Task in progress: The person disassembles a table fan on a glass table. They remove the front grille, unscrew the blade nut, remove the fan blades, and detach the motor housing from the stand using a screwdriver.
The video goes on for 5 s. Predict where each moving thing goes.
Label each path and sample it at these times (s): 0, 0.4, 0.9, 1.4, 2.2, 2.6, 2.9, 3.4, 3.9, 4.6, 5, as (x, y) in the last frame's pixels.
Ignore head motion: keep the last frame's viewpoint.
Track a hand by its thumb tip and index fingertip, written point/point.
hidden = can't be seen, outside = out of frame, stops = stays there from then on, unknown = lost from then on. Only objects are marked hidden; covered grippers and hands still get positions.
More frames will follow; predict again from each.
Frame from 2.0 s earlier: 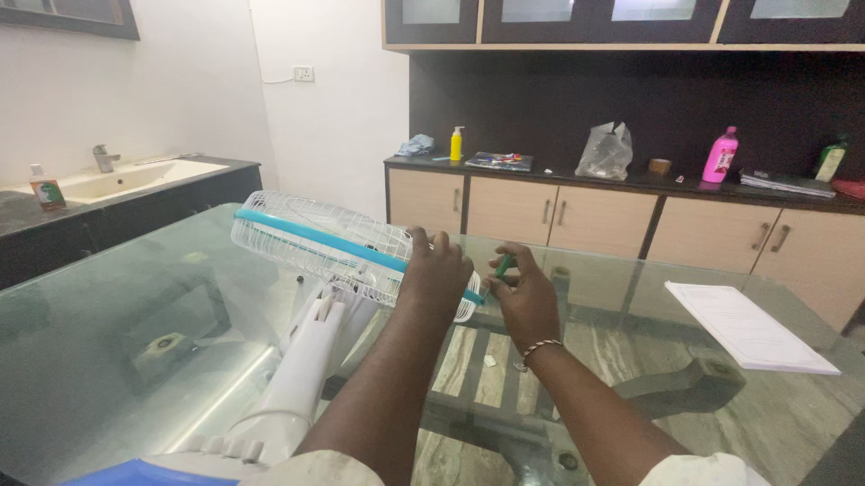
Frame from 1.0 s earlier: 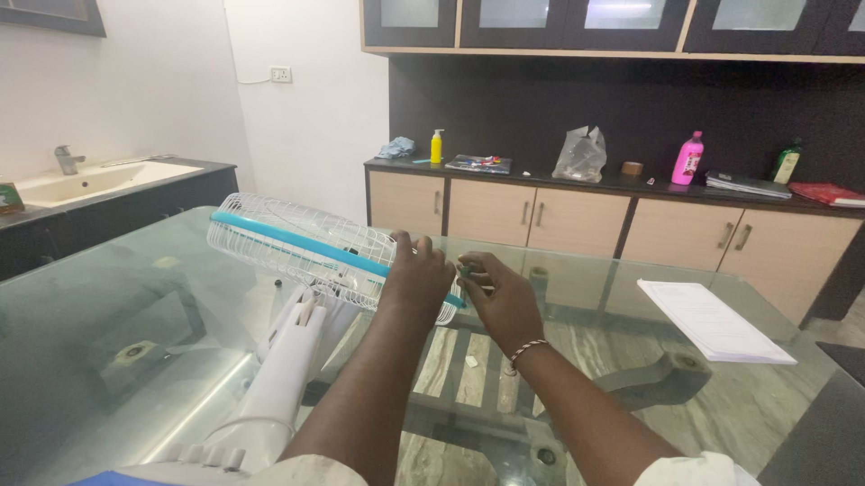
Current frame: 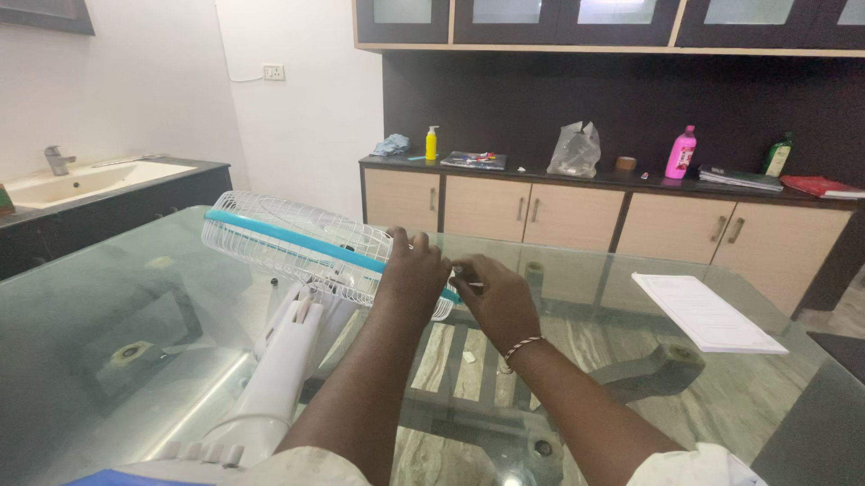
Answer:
right hand: (450, 281)/(453, 267) (457, 286)/(458, 267) (472, 283)/(467, 257) (467, 279)/(452, 249) (461, 285)/(452, 268) (464, 283)/(460, 267) (458, 288)/(455, 272) (470, 288)/(458, 263) (458, 295)/(456, 282) (466, 285)/(452, 260) (470, 285)/(462, 270)

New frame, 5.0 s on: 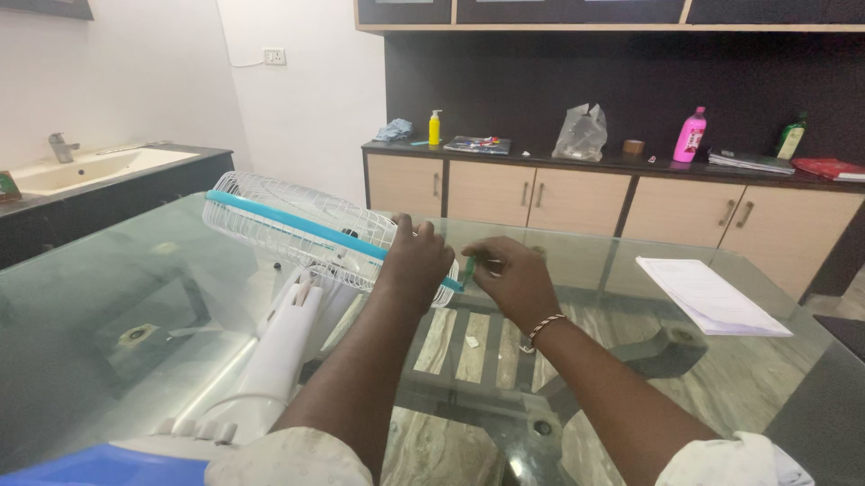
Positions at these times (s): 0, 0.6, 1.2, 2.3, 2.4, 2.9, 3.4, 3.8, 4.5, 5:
green screwdriver: (469, 266) (405, 403) (412, 390) (487, 257) (487, 257) (487, 260) (483, 262) (481, 265) (480, 265) (482, 272)
left hand: (420, 292)/(433, 255) (419, 299)/(434, 250) (425, 294)/(438, 249) (442, 293)/(455, 257) (443, 289)/(455, 257) (438, 293)/(450, 263) (442, 291)/(450, 263) (438, 296)/(449, 265) stops
right hand: (474, 267)/(465, 252) (451, 367)/(434, 355) (420, 396)/(416, 389) (479, 260)/(487, 240) (481, 260)/(486, 240) (486, 258)/(486, 240) (486, 262)/(481, 244) (479, 267)/(475, 251) (477, 271)/(474, 249) (478, 279)/(478, 258)

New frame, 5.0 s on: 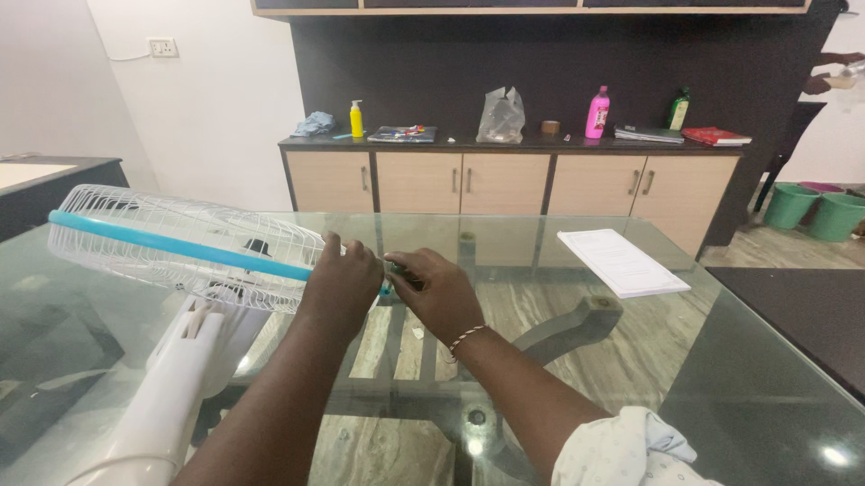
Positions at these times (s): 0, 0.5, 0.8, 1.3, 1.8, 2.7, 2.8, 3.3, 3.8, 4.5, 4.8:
green screwdriver: (393, 270) (395, 274) (390, 280) (392, 282) (404, 277) (389, 277) (387, 278) (390, 275) (390, 276) (405, 283) (402, 280)

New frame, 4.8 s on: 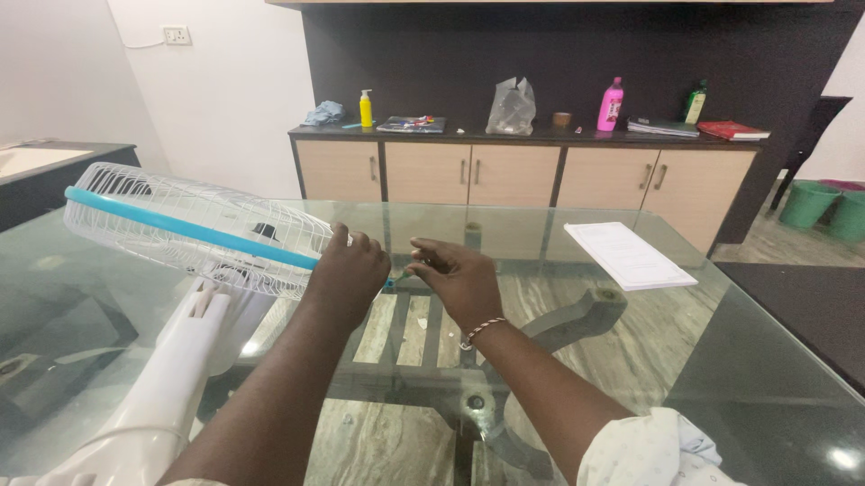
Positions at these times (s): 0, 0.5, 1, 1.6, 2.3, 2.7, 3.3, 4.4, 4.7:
right hand: (411, 268)/(413, 240) (405, 256)/(405, 251) (405, 265)/(412, 266) (410, 259)/(416, 262) (408, 259)/(412, 263) (398, 262)/(407, 266) (400, 282)/(395, 274) (401, 267)/(418, 260) (404, 280)/(407, 268)

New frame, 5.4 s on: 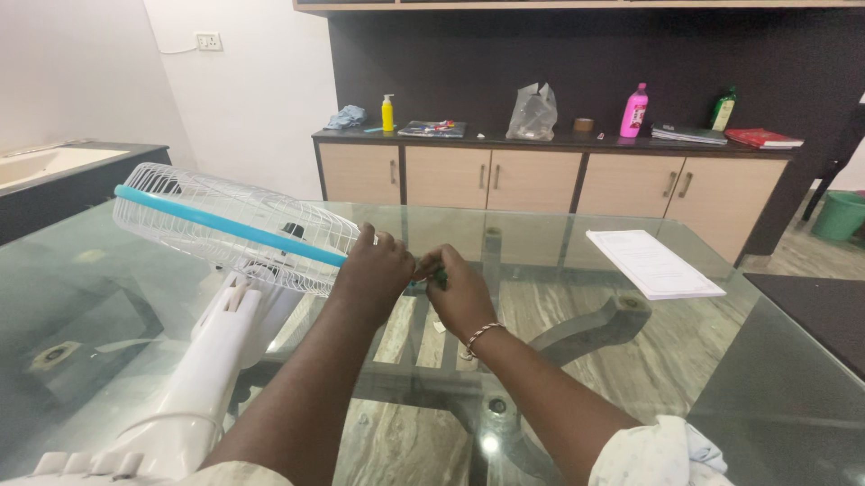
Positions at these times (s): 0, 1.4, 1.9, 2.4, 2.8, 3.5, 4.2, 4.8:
green screwdriver: (435, 275) (451, 263) (437, 303) (448, 334) hidden hidden hidden hidden
white wire front grille: (268, 216) (261, 214) (281, 213) (289, 215) (287, 216) (286, 211) (284, 217) (283, 208)
blue plastic grille ring: (265, 236) (259, 230) (278, 230) (284, 237) (283, 240) (279, 242) stops
white table fan body: (219, 337) (212, 336) (216, 329) (223, 334) (221, 335) (214, 319) (203, 340) (204, 328)
left hand: (383, 290)/(397, 258) (386, 271)/(388, 269) (364, 300)/(384, 264) (362, 287)/(376, 278) (362, 292)/(373, 285) (332, 302)/(366, 252) (258, 276)/(232, 190) (193, 246)/(149, 182)
right hand: (431, 278)/(426, 264) (454, 263)/(447, 257) (437, 309)/(436, 286) (445, 355)/(441, 339) (396, 311)/(421, 270) (376, 302)/(405, 275) (376, 304)/(413, 270) (374, 293)/(413, 253)

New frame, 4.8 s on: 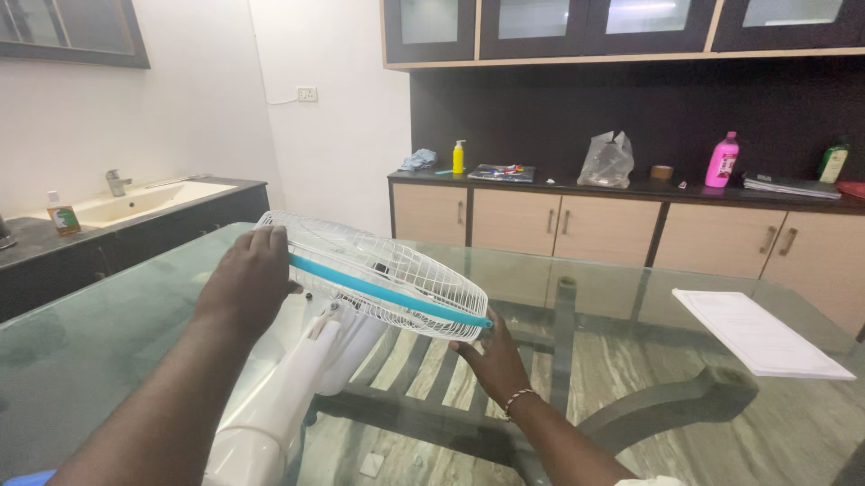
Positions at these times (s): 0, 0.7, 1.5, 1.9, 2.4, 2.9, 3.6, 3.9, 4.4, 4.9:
white wire front grille: (376, 259) (386, 276) (380, 261) (378, 259) (463, 224) (542, 280) (546, 320) (541, 320) (558, 326) (558, 326)
blue plastic grille ring: (368, 285) (371, 307) (363, 307) (364, 305) (351, 324) (363, 322) (362, 320) (362, 307) (369, 280) (372, 319)
white table fan body: (300, 364) (325, 372) (322, 368) (334, 364) (321, 373) (314, 375) (324, 373) (329, 367) (348, 363) (362, 365)
left hand: (301, 290)/(276, 234) (304, 299)/(306, 248) (293, 304)/(309, 254) (303, 313)/(321, 255) (236, 308)/(230, 301) (265, 321)/(272, 309) (274, 335)/(271, 326) (290, 323)/(287, 313) (267, 256)/(265, 261) (331, 291)/(304, 244)
right hand: (449, 345)/(487, 307) (458, 351)/(472, 322) (450, 287)/(474, 243) (449, 280)/(437, 248) (527, 249)/(532, 236) (592, 312)/(590, 317) (568, 362)/(569, 380) (540, 354)/(548, 396) (505, 309)/(495, 338) (473, 300)/(470, 304)

